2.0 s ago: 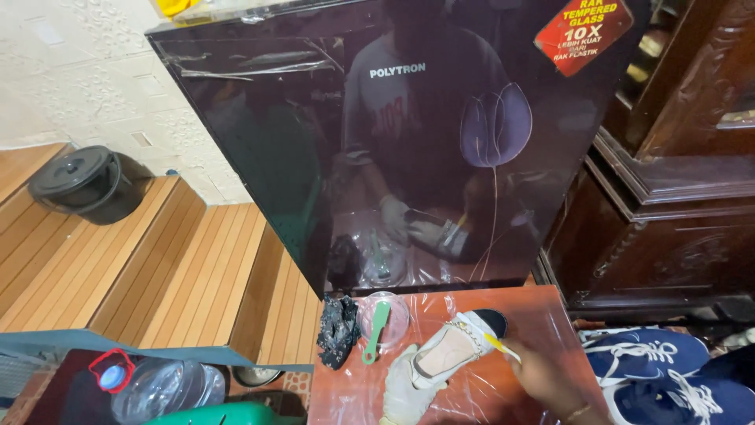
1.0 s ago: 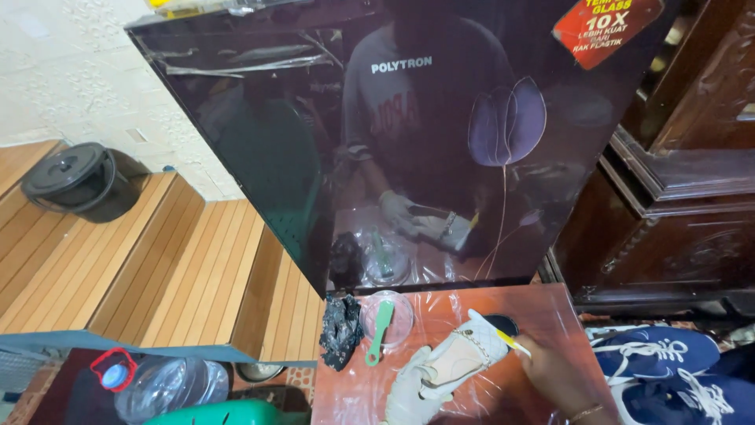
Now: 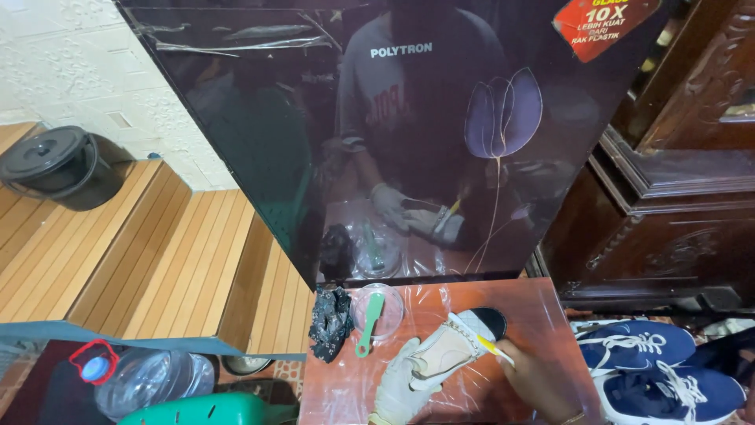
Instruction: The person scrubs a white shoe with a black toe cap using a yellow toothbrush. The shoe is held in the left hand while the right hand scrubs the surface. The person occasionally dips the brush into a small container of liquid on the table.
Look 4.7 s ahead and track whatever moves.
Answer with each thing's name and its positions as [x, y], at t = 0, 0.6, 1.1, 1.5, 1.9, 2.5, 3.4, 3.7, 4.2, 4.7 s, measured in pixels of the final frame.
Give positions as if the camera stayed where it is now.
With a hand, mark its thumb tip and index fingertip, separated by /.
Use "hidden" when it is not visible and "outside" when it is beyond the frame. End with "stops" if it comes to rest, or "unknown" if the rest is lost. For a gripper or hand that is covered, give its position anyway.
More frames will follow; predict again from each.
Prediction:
yellow and white toothbrush: [486, 344] [492, 347] [496, 352] [494, 352] [495, 349] [493, 354] [501, 355] [497, 358] [504, 355] [492, 360]
left hand: [439, 382]/[413, 340] [437, 384]/[414, 341] [439, 378]/[415, 340] [438, 380]/[416, 340] [439, 381]/[418, 340] [439, 381]/[423, 344] [422, 387]/[415, 356] [421, 386]/[416, 356] [422, 387]/[417, 356] [431, 393]/[421, 366]
right hand: [501, 352]/[494, 350] [509, 360]/[501, 354] [513, 361]/[504, 355] [508, 363]/[501, 354] [508, 361]/[502, 352] [506, 371]/[504, 361] [512, 382]/[512, 364] [504, 383]/[506, 369] [508, 382]/[509, 360] [507, 396]/[505, 388]

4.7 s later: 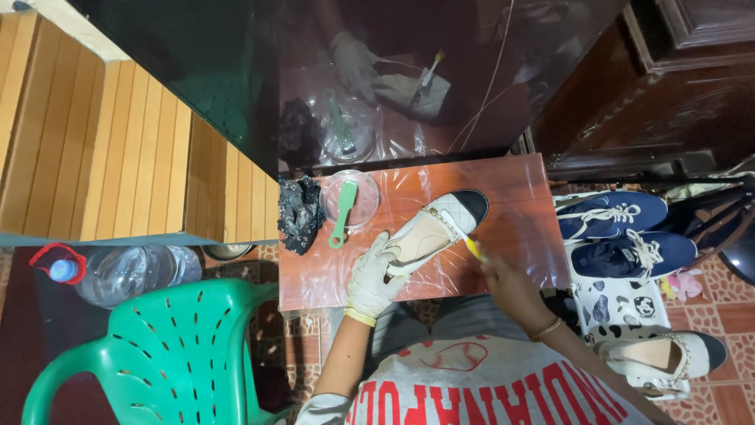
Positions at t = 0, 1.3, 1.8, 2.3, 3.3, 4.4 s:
yellow and white toothbrush: [471, 244] [465, 213] [495, 229] [478, 255] [487, 258] [491, 251]
left hand: [408, 276]/[398, 252] [406, 275]/[397, 254] [405, 273]/[396, 255] [404, 273]/[397, 260] [409, 277]/[398, 260] [407, 284]/[394, 270]
right hand: [482, 277]/[481, 268] [473, 236]/[472, 211] [504, 257]/[504, 235] [486, 283]/[481, 259] [493, 286]/[491, 265] [498, 278]/[502, 261]

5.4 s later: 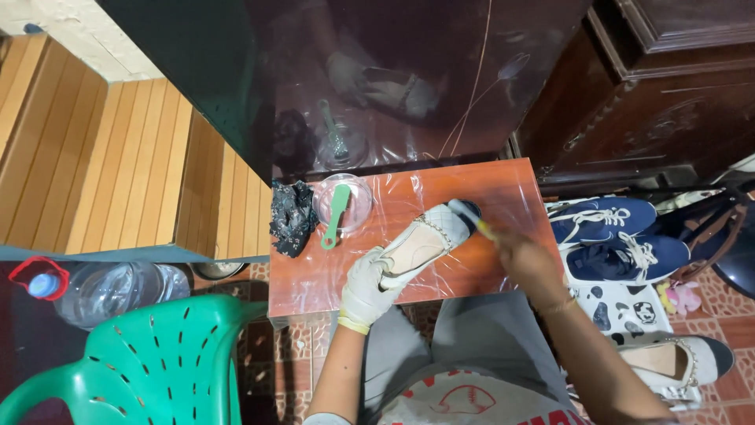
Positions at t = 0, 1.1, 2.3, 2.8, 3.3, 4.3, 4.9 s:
white shoe with black toe cap: [427, 240] [420, 246] [433, 244] [427, 247] [416, 245] [439, 274] [430, 271]
yellow and white toothbrush: [480, 226] [377, 208] [466, 293] [460, 278] [450, 291] [498, 282] [471, 298]
left hand: [401, 283]/[386, 272] [400, 283]/[386, 272] [400, 242]/[401, 262] [391, 253]/[397, 252] [388, 271]/[366, 250] [471, 287]/[448, 294] [464, 298]/[450, 266]
right hand: [492, 244]/[484, 233] [396, 221]/[386, 210] [493, 316]/[472, 290] [484, 302]/[468, 278] [473, 313]/[458, 290] [536, 301]/[546, 306] [512, 314]/[485, 298]

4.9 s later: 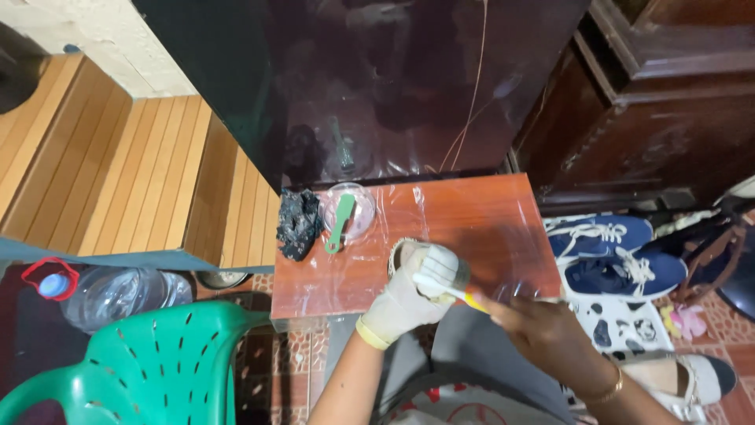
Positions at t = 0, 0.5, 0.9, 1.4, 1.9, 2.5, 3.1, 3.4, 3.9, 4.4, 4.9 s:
white shoe with black toe cap: [427, 267] [429, 267] [426, 272] [422, 273] [379, 278] [394, 262] [426, 247] [423, 247] [421, 245] stops
yellow and white toothbrush: [466, 297] [479, 280] [479, 284] [473, 273] [385, 214] [451, 213] [445, 286] [439, 280] [449, 274] [423, 286] [439, 267]
left hand: [458, 294]/[445, 263] [452, 287]/[439, 266] [453, 294]/[445, 267] [438, 298]/[431, 270] [399, 310]/[380, 275] [381, 259]/[381, 243] [387, 274]/[394, 265] [402, 289]/[397, 279] [406, 280]/[388, 276] [398, 277]/[384, 276] [402, 274]/[388, 274]
right hand: [506, 314]/[479, 296] [508, 302]/[487, 279] [508, 308]/[487, 283] [503, 300]/[485, 276] [404, 227]/[392, 216] [457, 232]/[451, 211] [457, 306]/[451, 289] [451, 302]/[443, 284] [459, 291]/[454, 278] [440, 307]/[432, 298] [457, 288]/[457, 279]

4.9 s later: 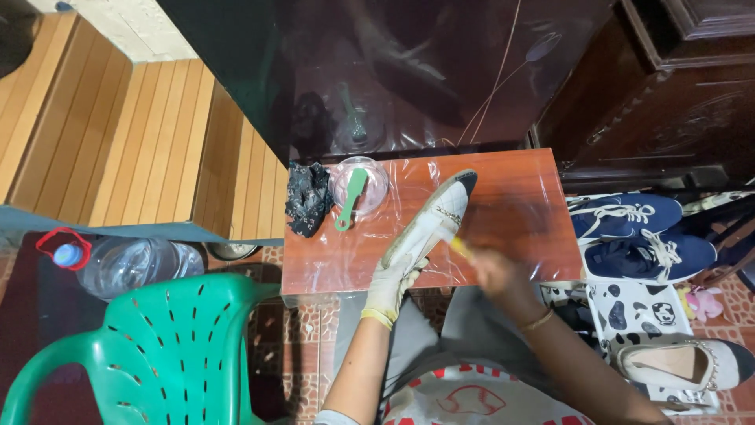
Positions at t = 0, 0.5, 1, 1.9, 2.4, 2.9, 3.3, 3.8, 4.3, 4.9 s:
white shoe with black toe cap: [432, 222] [431, 223] [432, 221] [423, 220] [414, 227] [432, 228] [433, 237] [433, 236] [432, 238] [430, 232]
yellow and white toothbrush: [455, 243] [463, 228] [486, 214] [463, 222] [398, 182] [483, 192] [499, 234] [478, 242] stops
left hand: [416, 249]/[401, 249] [416, 246]/[401, 247] [410, 247]/[400, 246] [392, 242]/[388, 252] [393, 245]/[390, 256] [402, 238]/[397, 242] [385, 250]/[385, 245] [390, 251]/[390, 245] [386, 253]/[386, 246] [387, 242]/[380, 242]
right hand: [474, 266]/[474, 257] [482, 255]/[480, 250] [494, 240]/[502, 228] [476, 239]/[466, 220] [418, 189]/[412, 189] [492, 208]/[486, 193] [502, 255]/[504, 238] [492, 260]/[489, 247] [484, 267]/[480, 251] [483, 267]/[480, 249]

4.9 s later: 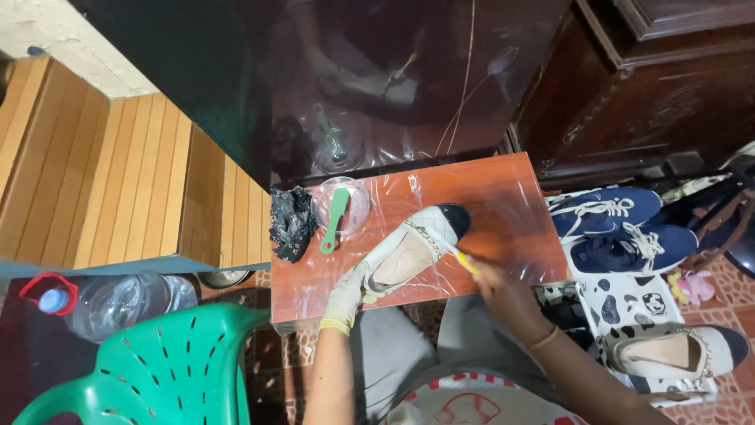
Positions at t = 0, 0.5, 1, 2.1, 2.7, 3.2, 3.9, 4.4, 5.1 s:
white shoe with black toe cap: [414, 247] [413, 246] [411, 243] [407, 241] [400, 233] [397, 230] [398, 228] [400, 231] [406, 240]
yellow and white toothbrush: [461, 257] [465, 259] [475, 249] [469, 259] [465, 233] [431, 265] [419, 260] [405, 279] [420, 275]
left hand: [372, 262]/[366, 261] [383, 259]/[383, 263] [380, 278]/[361, 242] [397, 282]/[369, 247] [383, 268]/[365, 250] [378, 264]/[364, 251] [378, 262]/[363, 252] [381, 266]/[363, 253] [386, 280]/[364, 257]
right hand: [469, 277]/[464, 259] [470, 279]/[463, 261] [487, 268]/[480, 253] [476, 279]/[472, 262] [472, 251]/[470, 236] [446, 284]/[442, 273] [431, 279]/[425, 263] [414, 293]/[406, 278] [429, 292]/[423, 275]

